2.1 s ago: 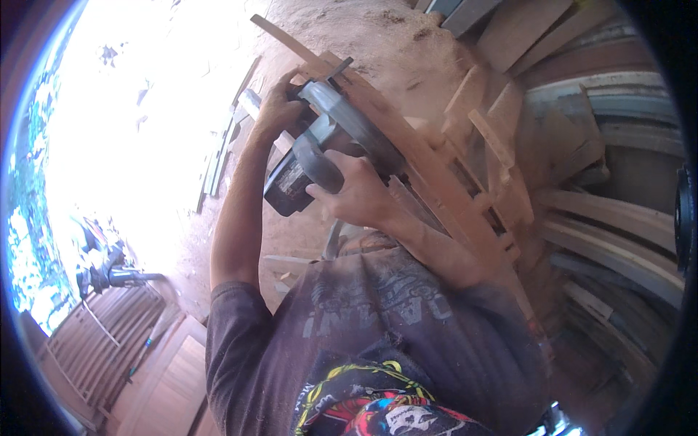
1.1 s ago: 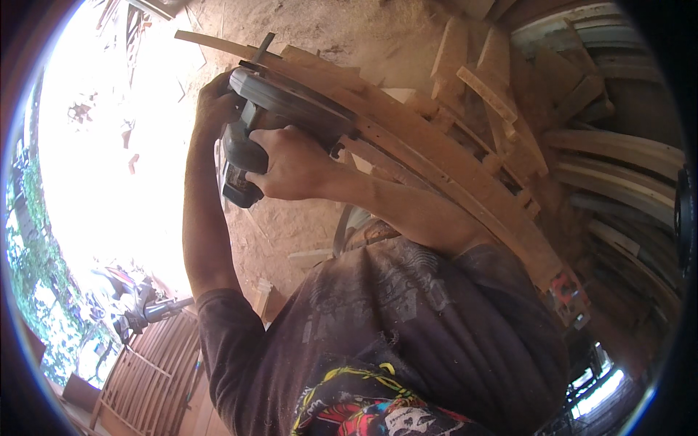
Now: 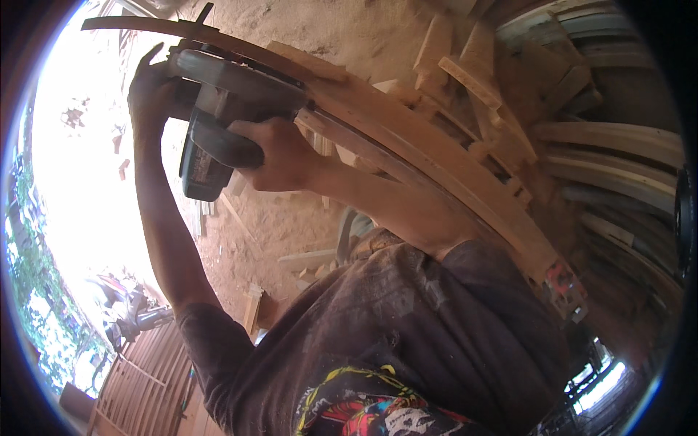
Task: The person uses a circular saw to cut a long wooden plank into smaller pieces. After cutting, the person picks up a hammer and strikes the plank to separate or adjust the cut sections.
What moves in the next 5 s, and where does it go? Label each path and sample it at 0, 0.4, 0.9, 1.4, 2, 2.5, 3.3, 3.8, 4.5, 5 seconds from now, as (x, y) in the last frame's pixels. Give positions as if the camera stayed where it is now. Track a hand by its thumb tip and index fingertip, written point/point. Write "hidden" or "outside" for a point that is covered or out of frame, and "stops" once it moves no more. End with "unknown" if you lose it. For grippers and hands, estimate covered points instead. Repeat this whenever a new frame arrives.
teal circular saw with wooden guide: (229, 109) (381, 143) (575, 210) (588, 240) (583, 250) (574, 266) (578, 238) (568, 246) (524, 240) (522, 268)
long light-brown wooden plank: (347, 137) (388, 153) (408, 162) (444, 185) (452, 158) (452, 172) (435, 161) (428, 141) (434, 154) (434, 154)
left hand: (176, 79)/(174, 51) (233, 64)/(214, 21) (410, 166)/(415, 134) (477, 183)/(462, 154) (418, 234)/(402, 189) (470, 210)/(439, 187) (477, 175)/(437, 169) (456, 122)/(392, 121) (564, 260)/(564, 242) (554, 221)/(560, 203)
right hand: (233, 166)/(228, 143) (378, 201)/(383, 168) (573, 225)/(578, 220) (588, 254)/(591, 251) (588, 264)/(591, 259) (583, 275)/(586, 267) (583, 248)/(585, 241) (569, 261)/(572, 250) (522, 277)/(528, 260) (523, 282)/(528, 277)

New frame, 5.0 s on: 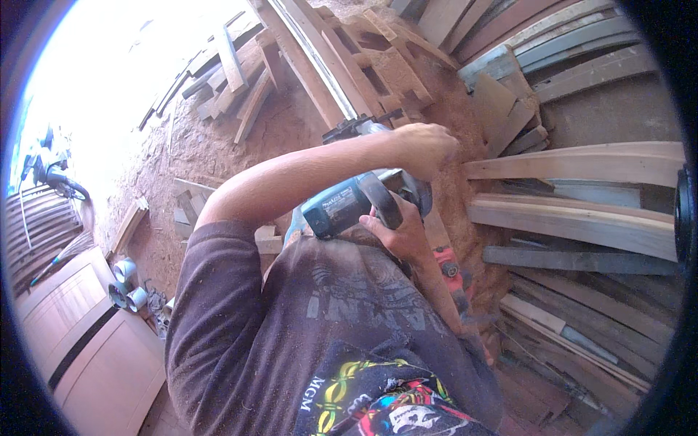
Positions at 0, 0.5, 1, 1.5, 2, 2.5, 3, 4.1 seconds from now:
teal circular saw with wooden guide: (365, 194) (364, 183) (361, 178) (356, 178) (353, 176) (355, 181) (348, 175) (326, 132)
left hand: (430, 172)/(444, 158) (391, 122)/(358, 98) (384, 114)/(356, 101) (380, 111)/(343, 101) (371, 111)/(334, 104) (374, 114)/(327, 100) (361, 108)/(325, 98) (343, 72)/(308, 70)
right hand: (364, 220)/(373, 216) (362, 218)/(372, 212) (358, 215)/(367, 207) (348, 213)/(357, 200) (340, 211)/(348, 193) (342, 216)/(352, 197) (333, 213)/(343, 189) (306, 164)/(320, 137)

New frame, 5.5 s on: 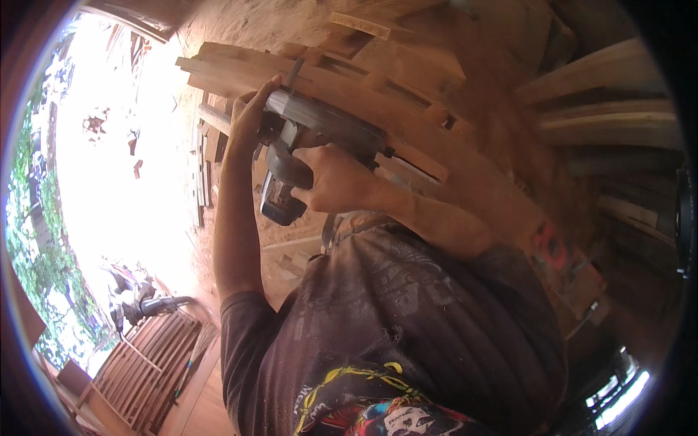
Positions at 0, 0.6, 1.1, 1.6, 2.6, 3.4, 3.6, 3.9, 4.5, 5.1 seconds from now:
teal circular saw with wooden guide: (303, 147) (278, 133) (268, 137) (256, 130) (228, 119) (211, 106) (206, 105) (200, 104) (203, 114) (317, 261)
left hand: (277, 79)/(279, 100) (255, 73)/(259, 96) (250, 74)/(255, 95) (239, 79)/(244, 88) (218, 93)/(216, 77) (196, 87)/(198, 72) (192, 85)/(194, 72) (185, 84)/(188, 72) (157, 78)/(146, 65) (295, 248)/(273, 238)
right hand: (296, 190)/(295, 171) (267, 176)/(269, 157) (266, 174)/(265, 157) (254, 168)/(255, 152) (206, 145)/(211, 131) (183, 136)/(189, 127) (179, 134)/(184, 124) (171, 131)/(178, 121) (214, 141)/(212, 125) (326, 282)/(313, 270)

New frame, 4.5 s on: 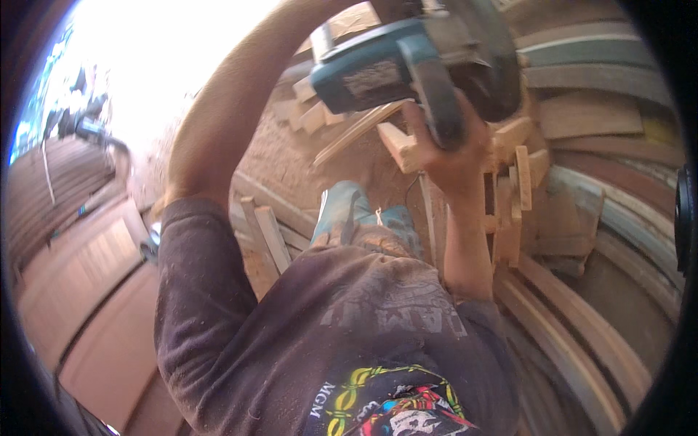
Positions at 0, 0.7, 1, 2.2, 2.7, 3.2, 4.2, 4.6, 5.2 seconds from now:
teal circular saw with wooden guide: (420, 68) (335, 271) (314, 278) (292, 174) (285, 175) stops
long light-brown wooden plank: (481, 130) (481, 130) (481, 130) (481, 130) (481, 130) (481, 130) (486, 220) (460, 324) (460, 324)
thin white-edged wood strips: hidden (448, 173) (448, 173) (448, 173) (448, 173) (448, 173) (421, 216) (409, 271) (330, 277)
left hand: outside (304, 224)/(289, 197) (313, 254)/(305, 251) (352, 261)/(344, 258) (348, 259)/(340, 254) (457, 243)/(438, 230) (420, 242)/(429, 245) (413, 233)/(433, 237) (334, 256)/(360, 259)
right hand: (405, 109)/(420, 92) (342, 300)/(335, 280) (334, 274)/(332, 261) (299, 188)/(302, 174) (373, 203)/(376, 195) (470, 276)/(503, 258) (479, 274)/(508, 259) (411, 336)/(413, 303) (369, 367)/(355, 330)

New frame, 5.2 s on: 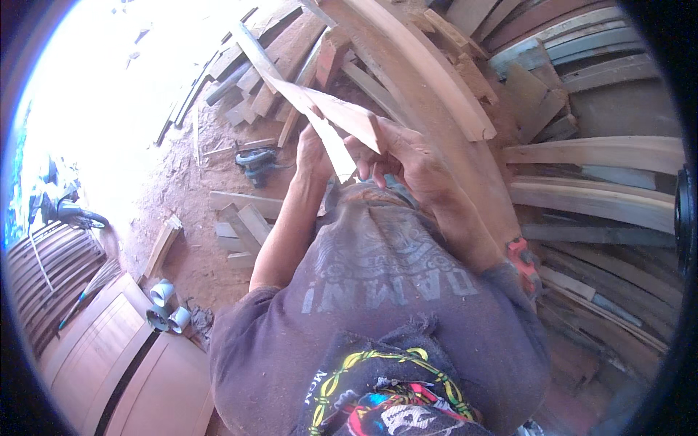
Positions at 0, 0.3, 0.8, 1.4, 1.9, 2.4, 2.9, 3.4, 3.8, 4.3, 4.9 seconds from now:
long light-brown wooden plank: (428, 63) (428, 63) (428, 63) (413, 110) (437, 170) (441, 182) (434, 198) (420, 242) (414, 239) (562, 281) (520, 334)
thin white-edged wood strips: (311, 107) (317, 134) (227, 89) hidden hidden hidden hidden hidden hidden hidden hidden
left hand: (310, 109)/(333, 103) (317, 130)/(332, 128) (207, 81)/(210, 81) (321, 198)/(321, 197) (394, 157)/(403, 157) (427, 202)/(429, 202) (397, 142)/(421, 154) (390, 164)/(401, 170) (388, 195)/(393, 181) (508, 278)/(512, 254) (468, 282)/(471, 267)
right hand: (380, 122)/(350, 115) (357, 139)/(335, 128) (381, 176)/(382, 157) (433, 179)/(432, 171) (467, 210)/(444, 212) (461, 256)/(454, 248) (450, 296)/(463, 276) (464, 297)/(489, 281) (447, 295)/(472, 272) (499, 308)/(508, 296) (500, 337)/(495, 338)

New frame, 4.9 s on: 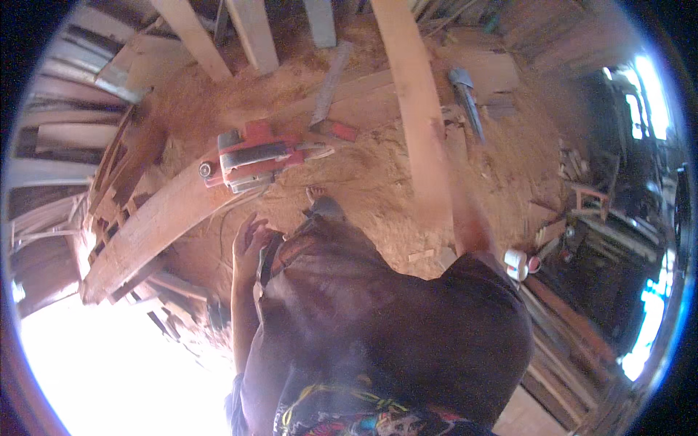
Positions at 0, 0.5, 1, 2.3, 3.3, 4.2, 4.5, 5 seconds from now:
long light-brown wooden plank: (417, 98) (415, 62) hidden hidden (324, 34) stops
weathered plank with white-painted edge: (278, 330) (278, 330) (278, 330) (310, 303) (177, 271) (172, 229) (174, 221) (151, 234)
left hand: (260, 228)/(254, 213) (300, 306)/(303, 303) (315, 292)/(319, 289) (295, 310)/(303, 309) (175, 306)/(171, 294) (162, 266)/(166, 262) (166, 260)/(167, 255) (181, 245)/(178, 240)
right hand: (429, 121)/(439, 123) (423, 86)/(434, 80) (216, 237)/(212, 232) (275, 221)/(269, 218) (227, 296)/(214, 273) (190, 208)/(206, 231) (190, 199)/(207, 204) (187, 226)/(185, 213)

